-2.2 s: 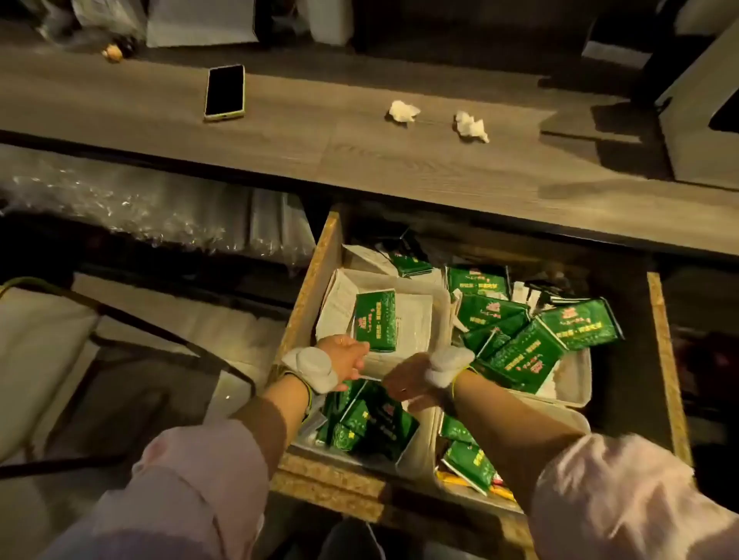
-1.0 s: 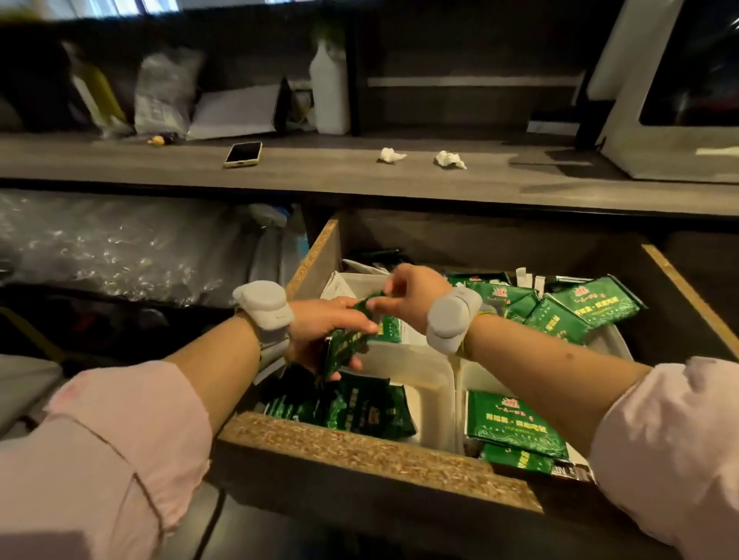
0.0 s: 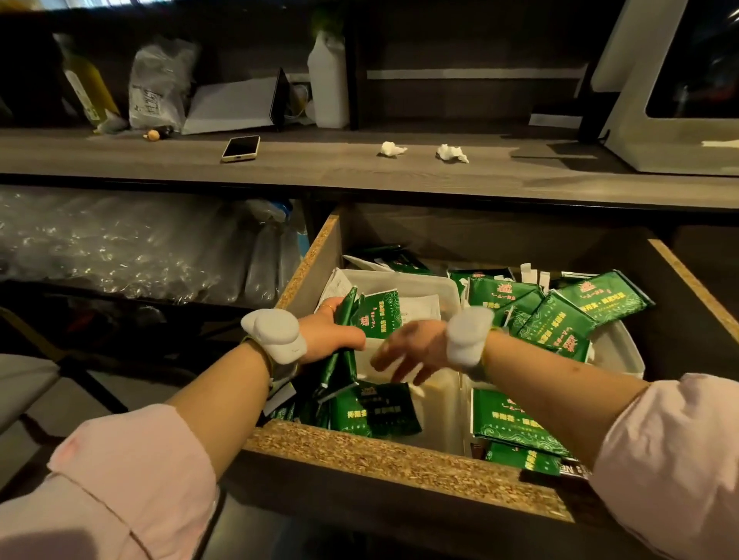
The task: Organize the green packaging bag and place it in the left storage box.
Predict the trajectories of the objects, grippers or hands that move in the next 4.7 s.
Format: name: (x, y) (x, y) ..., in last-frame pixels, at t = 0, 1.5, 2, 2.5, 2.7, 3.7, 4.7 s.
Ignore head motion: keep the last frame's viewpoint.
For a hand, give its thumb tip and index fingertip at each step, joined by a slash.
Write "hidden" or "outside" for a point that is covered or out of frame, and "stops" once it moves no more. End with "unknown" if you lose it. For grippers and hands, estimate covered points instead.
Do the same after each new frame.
green packet: (379, 313) (379, 313) (379, 313) (379, 313) (379, 313) (369, 315) (437, 302)
green packet: (337, 344) (329, 362) (326, 397) (324, 406) (324, 406) (324, 406) hidden
green packet: (387, 410) hidden (357, 401) (362, 416) stops
left hand: (374, 350)/(346, 303) (352, 351)/(357, 337) (349, 351)/(352, 350) (346, 346)/(346, 357) (353, 355)/(360, 363) (344, 313)/(354, 304) (454, 295)/(469, 309)

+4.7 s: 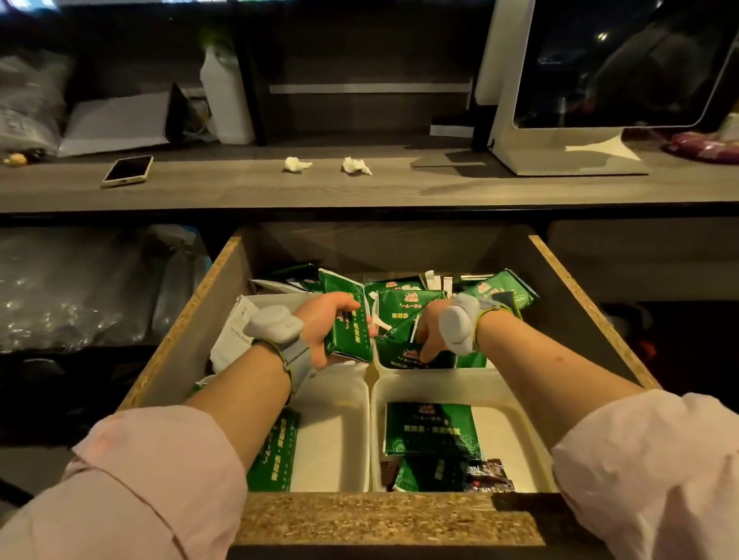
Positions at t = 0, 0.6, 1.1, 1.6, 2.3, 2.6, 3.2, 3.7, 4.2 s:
green packet: (345, 316) (351, 327) (353, 332) (344, 322) (324, 313) (321, 316) (325, 325) (300, 329) (294, 432)
green packet: hidden (450, 341) (441, 339) (400, 279) (356, 286) (344, 302) (341, 326) (322, 324) (317, 431)
left hand: (355, 310)/(370, 322) (379, 307)/(379, 330) (382, 306)/(375, 324) (365, 282)/(387, 308) (340, 274)/(370, 285) (344, 283)/(365, 304) (349, 300)/(354, 315) (332, 287)/(352, 310) (329, 398)/(322, 423)
right hand: (418, 346)/(423, 336) (441, 309)/(448, 306) (430, 316)/(460, 302) (414, 275)/(414, 286) (376, 284)/(383, 304) (359, 297)/(369, 322) (430, 325)/(427, 303) (333, 298)/(331, 313) (328, 401)/(322, 417)

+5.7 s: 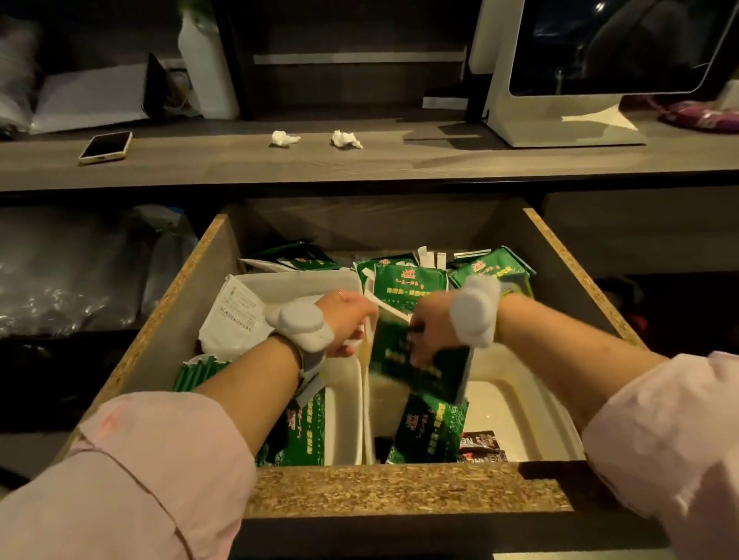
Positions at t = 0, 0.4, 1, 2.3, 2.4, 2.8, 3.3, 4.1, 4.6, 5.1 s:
green packet: (420, 356) (355, 317) (347, 316) (337, 303) (331, 305) (334, 307) (329, 301) (299, 394) hidden hidden
green packet: (428, 432) (428, 432) (424, 408) (346, 301) (339, 303) (343, 306) (336, 300) (301, 397) hidden hidden
green packet: (494, 269) (494, 269) (494, 269) (494, 269) (494, 269) (507, 264) (413, 227) (309, 399) hidden hidden
green packet: (408, 285) (408, 285) (408, 285) (365, 286) (354, 305) (354, 310) (343, 302) (278, 414) hidden hidden
left hand: (373, 305)/(377, 306) (353, 308)/(360, 307) (342, 303)/(348, 306) (361, 248)/(358, 279) (358, 255)/(357, 284) (359, 276)/(351, 288) (343, 264)/(359, 290) (340, 354)/(336, 377) (293, 356)/(296, 358) (359, 276)/(361, 281)
right hand: (420, 364)/(417, 351) (404, 364)/(389, 361) (419, 385)/(416, 374) (350, 293)/(358, 288) (347, 303)/(340, 300) (466, 291)/(474, 277) (417, 240)/(422, 230) (326, 355)/(332, 380) (334, 391)/(339, 399) (417, 269)/(419, 272)

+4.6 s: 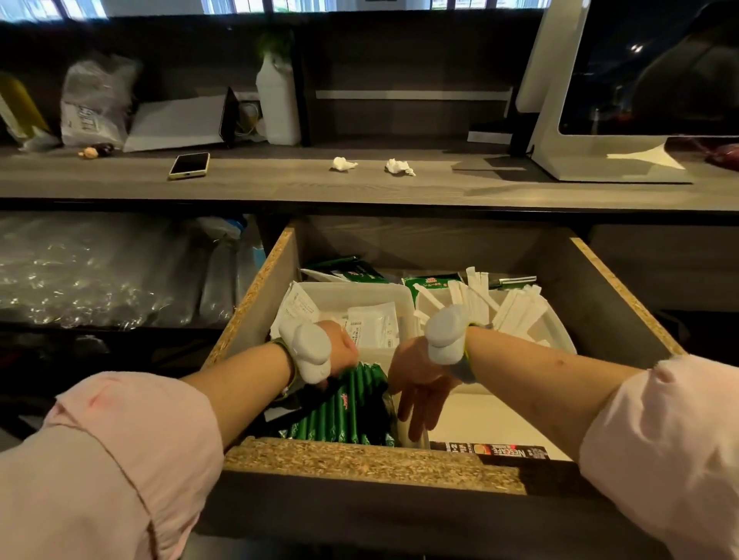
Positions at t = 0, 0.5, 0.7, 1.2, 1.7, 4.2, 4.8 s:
green packet: hidden hidden (507, 283) (480, 241) (381, 266) (316, 286) (311, 296)
green packet: (431, 284) (431, 284) (431, 284) (431, 284) (431, 284) (327, 291) (320, 302)
left hand: (356, 357)/(358, 359) (419, 289)/(421, 294) (443, 281)/(446, 289) (441, 257)/(436, 220) (401, 261)/(374, 233) (329, 243)/(329, 275) (329, 263)/(337, 278)
right hand: (393, 391)/(394, 401) (470, 287)/(469, 291) (516, 289)/(515, 273) (504, 224)/(500, 226) (423, 237)/(415, 242) (375, 278)/(380, 273) (339, 268)/(330, 273)

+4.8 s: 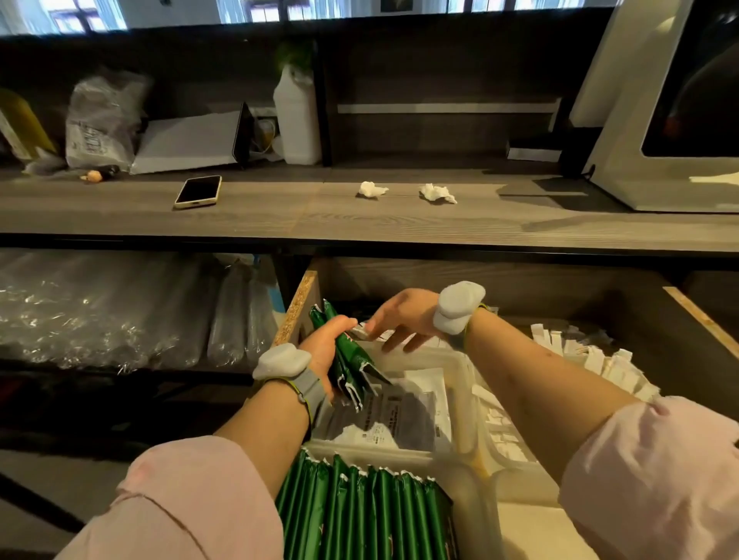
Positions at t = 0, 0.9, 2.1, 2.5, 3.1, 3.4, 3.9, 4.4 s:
green packet: (338, 360) (372, 349) (404, 376) (453, 411) (469, 520) (471, 557) outside outside
green packet: (348, 360) (379, 341) (403, 358) (451, 387) (467, 478) (470, 512) hidden hidden
left hand: (362, 320)/(371, 337) (410, 298)/(400, 331) (428, 325)/(454, 360) (443, 333)/(476, 380) (407, 546)/(395, 539) (408, 550)/(397, 546) (429, 545)/(399, 559) (429, 514)/(420, 508)
right hand: (374, 328)/(363, 333) (432, 357)/(409, 356) (440, 339)/(435, 333) (432, 393)/(435, 379) (441, 501)/(439, 508) (433, 540)/(437, 550) (443, 493)/(458, 500) (448, 546)/(488, 550)

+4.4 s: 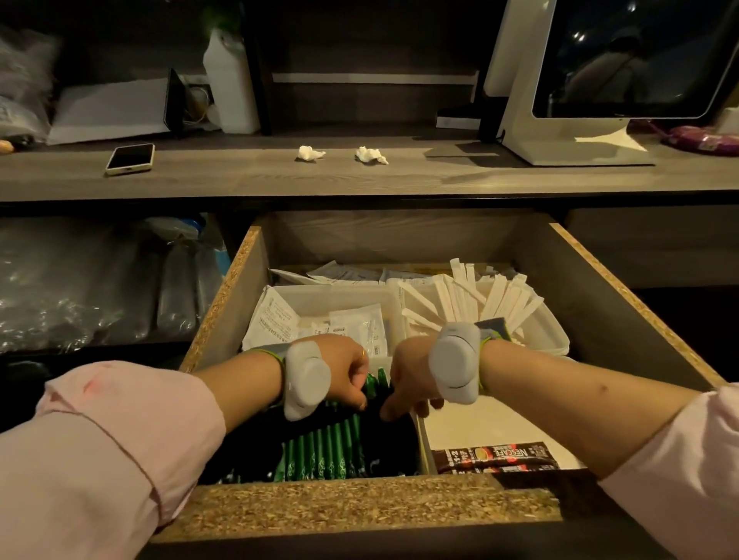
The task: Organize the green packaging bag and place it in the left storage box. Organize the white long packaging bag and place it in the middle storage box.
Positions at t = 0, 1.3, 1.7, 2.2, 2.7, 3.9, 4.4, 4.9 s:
bundle of long white sachets: (479, 300) (469, 292) (470, 291) (465, 285) (441, 282) (464, 344) (464, 362) (443, 369)
left hand: (365, 401)/(356, 392) (467, 265)/(473, 282) (437, 244)/(464, 273) (429, 250)/(441, 256) (454, 251)/(460, 263) (450, 279)/(449, 281) (450, 321)/(444, 324) (439, 296)/(451, 287)
right hand: (379, 417)/(410, 416) (463, 294)/(461, 292) (449, 294)/(467, 264) (450, 277)/(461, 248) (431, 288)/(433, 237) (483, 351)/(466, 331) (469, 355)/(468, 364) (476, 322)/(460, 317)

